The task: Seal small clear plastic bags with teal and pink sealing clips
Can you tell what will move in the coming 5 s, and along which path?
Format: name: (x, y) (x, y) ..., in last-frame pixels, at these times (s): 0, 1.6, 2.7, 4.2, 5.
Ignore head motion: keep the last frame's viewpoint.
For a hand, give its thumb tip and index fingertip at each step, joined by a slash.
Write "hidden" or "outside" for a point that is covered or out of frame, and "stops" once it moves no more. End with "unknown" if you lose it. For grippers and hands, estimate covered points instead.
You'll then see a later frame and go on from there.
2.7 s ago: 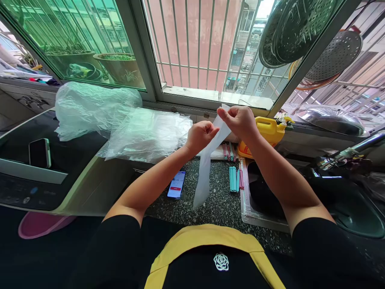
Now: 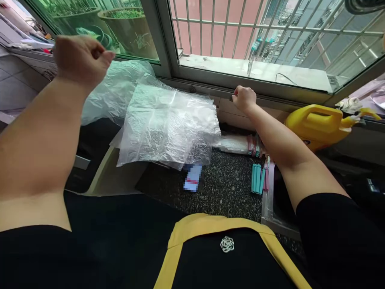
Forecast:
pink sealing clip: hidden (250, 146) (256, 155) (233, 189) (239, 195)
small clear plastic bag: hidden hidden (248, 163) (229, 197) (232, 200)
left hand: (112, 45)/(111, 54) (250, 135)/(245, 137) (253, 147)/(250, 143) (215, 176)/(213, 175) (228, 181)/(230, 189)
right hand: (233, 96)/(235, 95) (247, 149)/(250, 146) (258, 164)/(260, 165) (234, 193)/(235, 192) (240, 199)/(240, 198)

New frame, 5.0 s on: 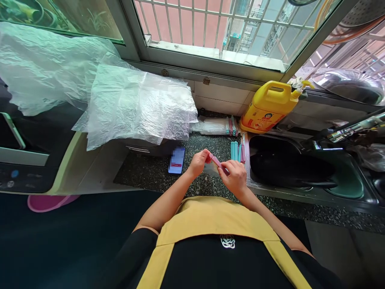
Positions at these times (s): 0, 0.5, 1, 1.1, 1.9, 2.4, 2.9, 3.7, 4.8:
left hand: (206, 149)/(210, 160) (211, 153)/(208, 165) (211, 152)/(209, 164) (211, 152)/(209, 164) (209, 152)/(209, 163) (207, 149)/(208, 160) (208, 149)/(208, 158) (205, 150)/(205, 157) (199, 150)/(202, 156)

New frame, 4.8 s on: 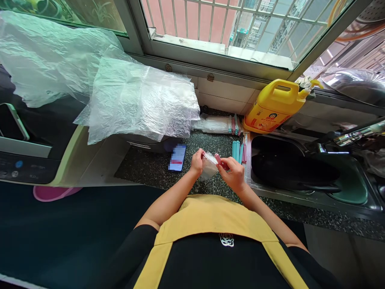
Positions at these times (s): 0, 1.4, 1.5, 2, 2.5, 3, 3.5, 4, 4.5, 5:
pink sealing clip: (220, 161) (232, 168) (232, 168) (238, 169) (238, 169) (233, 162) (227, 169) (224, 169) stops
right hand: (218, 164)/(218, 163) (231, 171)/(232, 169) (231, 171)/(232, 169) (225, 166)/(225, 165) (224, 166)/(224, 166) (229, 163)/(229, 162) (223, 170)/(223, 168) (221, 170)/(222, 169) (222, 170)/(222, 169) (228, 170)/(229, 168)

